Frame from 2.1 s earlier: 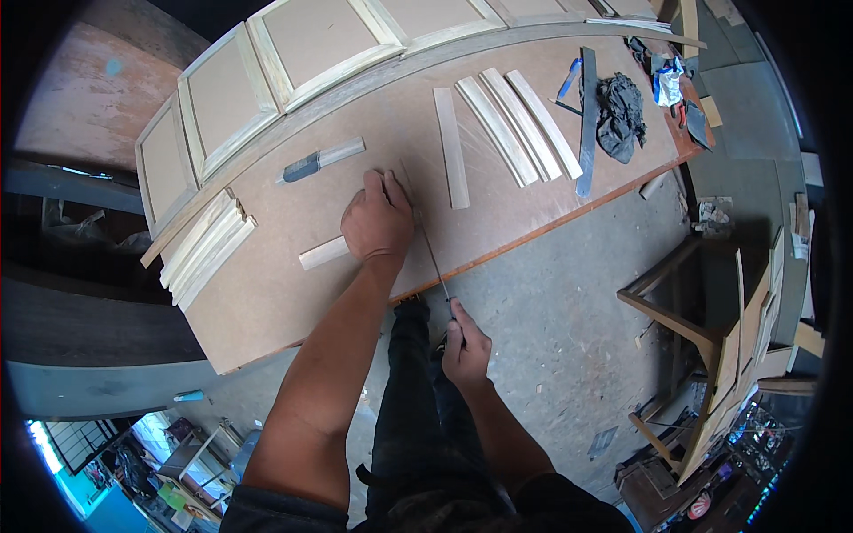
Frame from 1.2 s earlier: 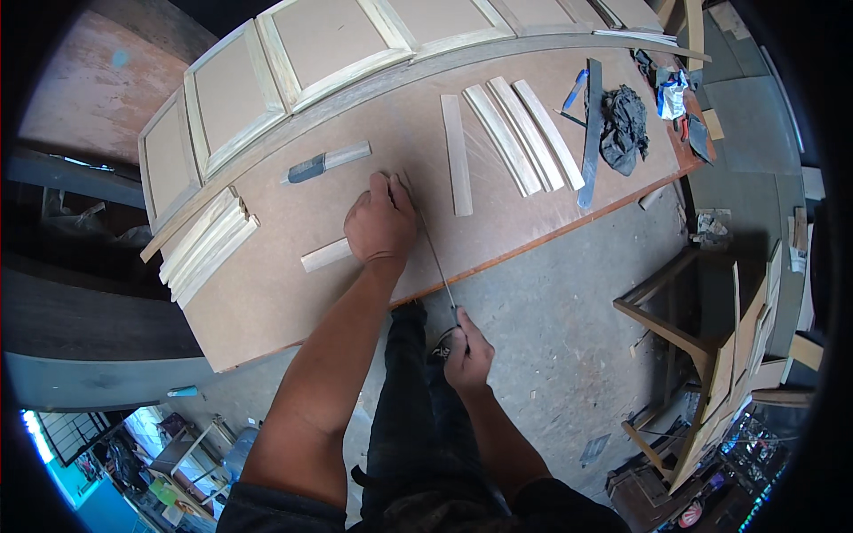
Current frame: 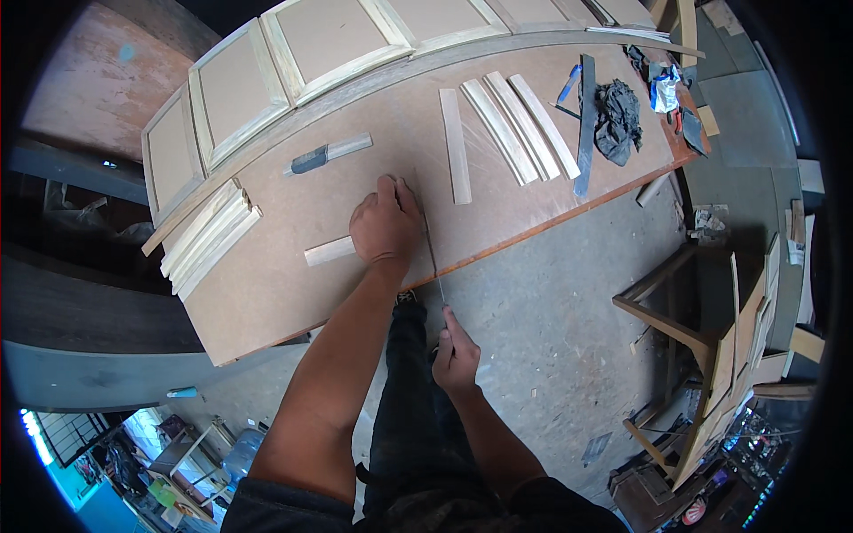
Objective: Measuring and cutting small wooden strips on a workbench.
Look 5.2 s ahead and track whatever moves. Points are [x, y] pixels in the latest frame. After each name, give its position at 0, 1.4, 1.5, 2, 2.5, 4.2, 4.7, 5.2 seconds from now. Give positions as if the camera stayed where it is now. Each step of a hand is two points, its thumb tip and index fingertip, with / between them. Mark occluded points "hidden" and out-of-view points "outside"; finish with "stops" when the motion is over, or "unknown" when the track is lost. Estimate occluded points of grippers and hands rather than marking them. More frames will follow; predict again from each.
thin hand saw with dark handle: [435, 266] [440, 276] [440, 276] [440, 275] [435, 260] [444, 294] [439, 274] [447, 266]
left hand: [401, 183]/[394, 189] [402, 184]/[393, 189] [402, 184]/[393, 189] [402, 182]/[393, 189] [400, 182]/[392, 187] [356, 222]/[311, 242] [356, 224]/[308, 239] [410, 232]/[395, 203]
right hand: [449, 334]/[449, 314] [462, 343]/[459, 325] [462, 343]/[460, 324] [457, 339]/[456, 322] [454, 324]/[452, 306] [458, 349]/[458, 331] [458, 338]/[458, 319] [469, 325]/[468, 306]

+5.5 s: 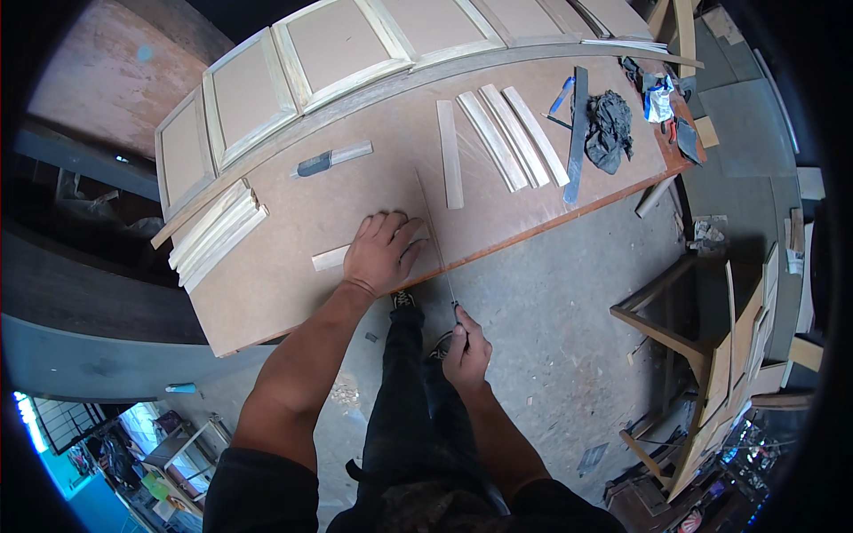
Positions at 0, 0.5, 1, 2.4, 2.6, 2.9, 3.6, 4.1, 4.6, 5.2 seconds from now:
thin hand saw with dark handle: [444, 266] [440, 272] [438, 274] [439, 275] [440, 275] [442, 278] [438, 271] [444, 286] [450, 285] [443, 282]
left hand: [416, 246]/[419, 223] [414, 246]/[420, 227] [413, 246]/[421, 229] [416, 240]/[419, 227] [406, 218]/[400, 223] stops
right hand: [459, 328]/[459, 310] [460, 332]/[458, 314] [455, 335]/[456, 317] [458, 336]/[457, 321] [455, 335]/[456, 320] [458, 338]/[459, 323] [457, 330]/[457, 314] [461, 339]/[461, 322] stops

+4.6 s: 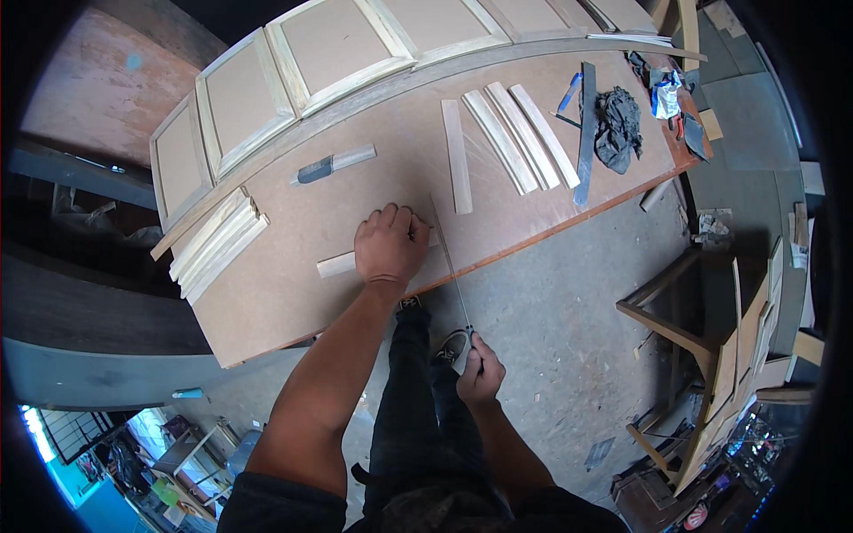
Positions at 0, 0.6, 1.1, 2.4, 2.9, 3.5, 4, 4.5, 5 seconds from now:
thin hand saw with dark handle: [458, 290] [451, 287] [451, 289] [449, 283] [450, 281] [446, 276] [448, 298] [452, 304] [445, 290]
right hand: [474, 352]/[474, 336] [470, 349]/[469, 332] [465, 346]/[465, 330] [465, 343]/[465, 328] [465, 341]/[465, 326] [459, 339]/[460, 322] [458, 357]/[459, 339] [462, 364]/[462, 347] [458, 349]/[458, 333]

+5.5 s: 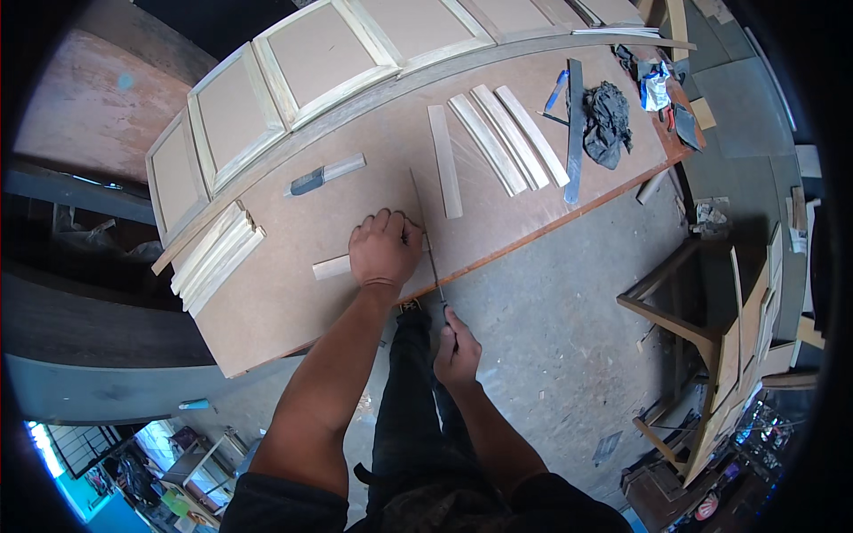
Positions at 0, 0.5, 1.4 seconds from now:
thin hand saw with dark handle: [435, 269] [438, 279] [444, 298]
right hand: [451, 335]/[451, 318] [452, 339]/[451, 324] [454, 355]/[455, 337]

